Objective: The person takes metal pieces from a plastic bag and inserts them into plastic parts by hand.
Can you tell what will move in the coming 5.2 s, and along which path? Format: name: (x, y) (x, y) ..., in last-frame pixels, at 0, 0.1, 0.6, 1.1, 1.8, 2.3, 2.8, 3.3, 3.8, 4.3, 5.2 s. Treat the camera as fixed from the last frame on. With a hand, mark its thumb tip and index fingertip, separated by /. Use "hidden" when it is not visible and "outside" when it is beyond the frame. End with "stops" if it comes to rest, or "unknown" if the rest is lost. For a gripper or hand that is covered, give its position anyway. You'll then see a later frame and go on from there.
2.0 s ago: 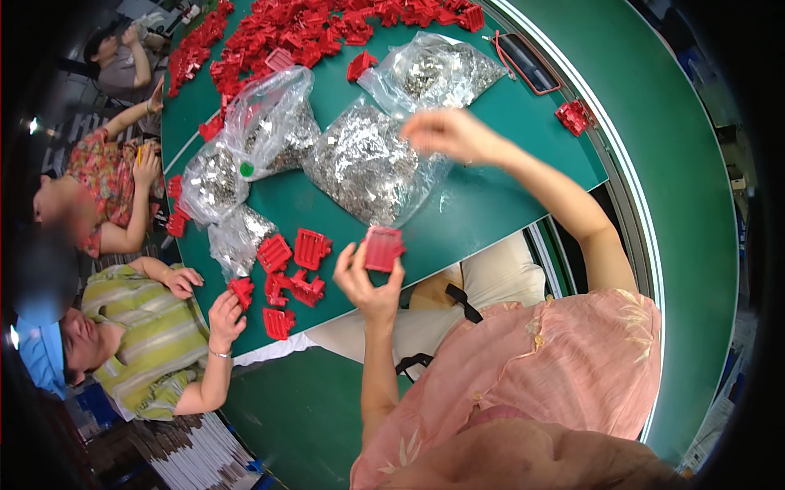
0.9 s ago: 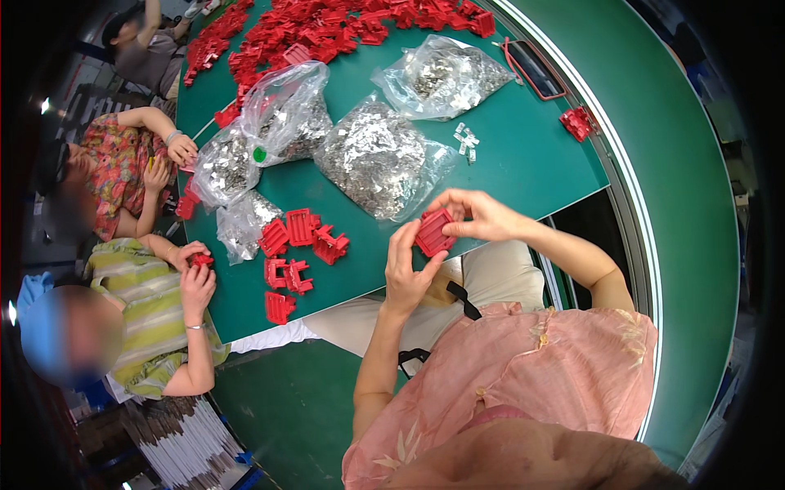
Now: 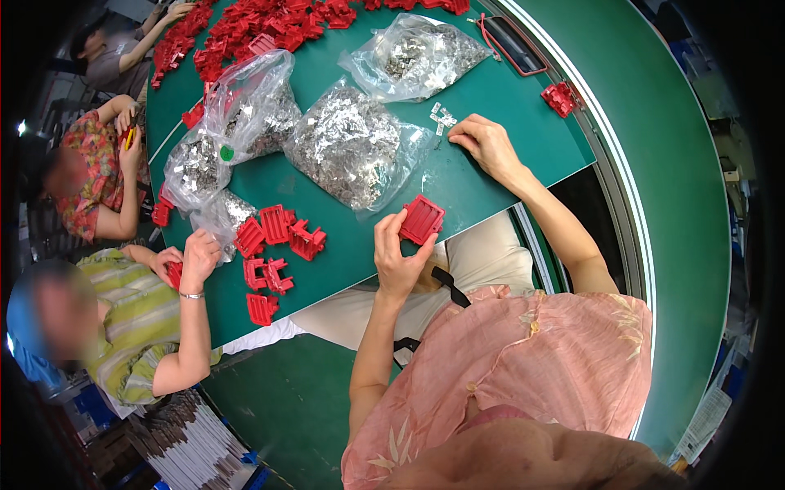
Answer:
right hand: (455, 139)/(456, 135) (462, 142)/(463, 137) (461, 138)/(465, 134) (478, 148)/(478, 146) (435, 189)/(426, 173) (431, 191)/(421, 177) (406, 191)/(399, 186) (382, 163)/(382, 157) (449, 184)/(442, 176) (446, 204)/(434, 181) (444, 202)/(452, 192)

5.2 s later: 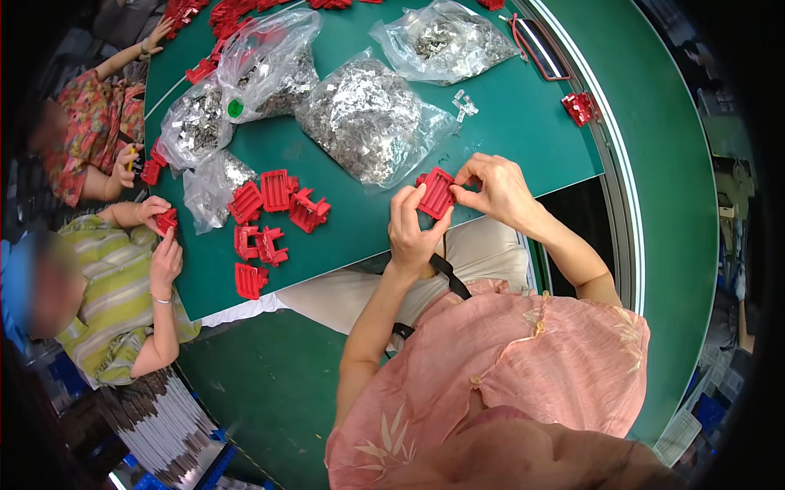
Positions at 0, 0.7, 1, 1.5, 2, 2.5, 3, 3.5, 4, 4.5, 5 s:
red ribbed plastic part: (435, 194) (440, 193) (375, 214) (306, 199) stops
red ribbed plastic part: hidden hidden hidden outside (453, 0) (450, 182) (422, 198) (430, 197) (438, 197) stops
small flat metal piece: hidden hidden hidden hidden hidden hidden (461, 113) (470, 113) (437, 170) (438, 173) hidden
left hand: (447, 208)/(423, 185) (451, 209)/(428, 185) (381, 224)/(353, 210) (334, 243)/(306, 230) (363, 236)/(344, 218) (442, 218)/(442, 163) (436, 215)/(406, 182) (442, 209)/(414, 182) (453, 207)/(423, 184) stops
right hand: (457, 189)/(467, 181) (454, 180)/(461, 175) (473, 99)/(474, 97) (473, 5)/outside (449, 5)/outside (445, 172)/(427, 135) (468, 113)/(470, 107) (470, 113)/(472, 107) (451, 178)/(445, 166) (446, 178)/(439, 164) (406, 165)/(403, 158)

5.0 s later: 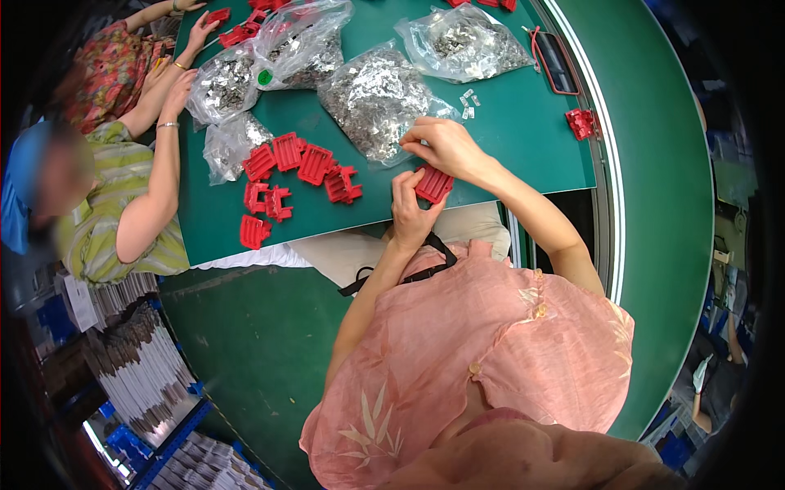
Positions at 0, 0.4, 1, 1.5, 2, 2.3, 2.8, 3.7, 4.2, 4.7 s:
red ribbed plastic part: (315, 164) (315, 164) (315, 164) (315, 164) (315, 164) (315, 164) (315, 164) (300, 160) (293, 162) (293, 162)
red ribbed plastic part: (433, 183) (435, 183) (429, 180) (429, 181) (430, 180) (429, 178) (426, 183) (291, 199) (279, 200) (279, 200)
left hand: (445, 194)/(422, 170) (446, 194)/(423, 170) (443, 190)/(417, 169) (442, 190)/(416, 169) (441, 189)/(416, 169) (443, 187)/(416, 167) (436, 190)/(413, 168) (308, 201)/(274, 194) (353, 202)/(328, 187) (389, 193)/(372, 171)
right hand: (410, 147)/(408, 141) (400, 136)/(404, 134) (444, 172)/(443, 156) (446, 174)/(444, 159) (444, 176)/(436, 160) (442, 174)/(442, 164) (437, 173)/(442, 168) (330, 204)/(304, 172) (353, 96)/(334, 77) outside

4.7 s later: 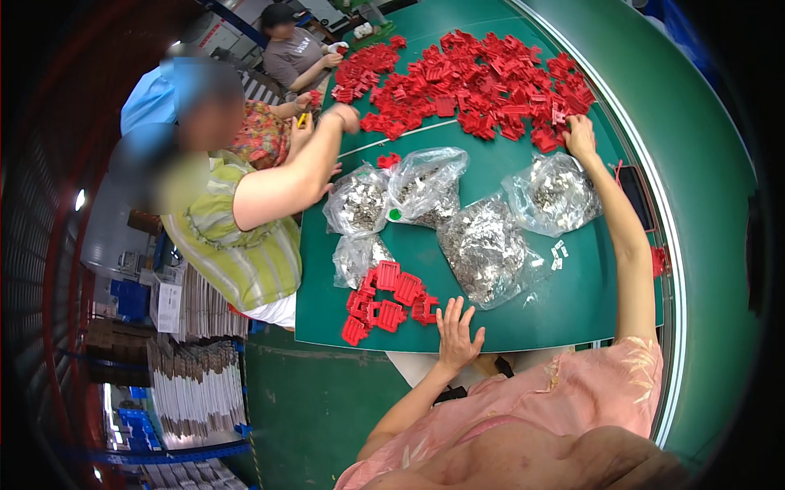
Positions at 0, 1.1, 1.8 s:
red ribbed plastic part: (569, 131) (512, 296) (503, 306)
left hand: (483, 326)/(473, 306) (512, 309)/(492, 270) (502, 316)/(486, 289)
right hand: (569, 134)/(572, 116) (509, 311)/(509, 269) (514, 308)/(515, 302)

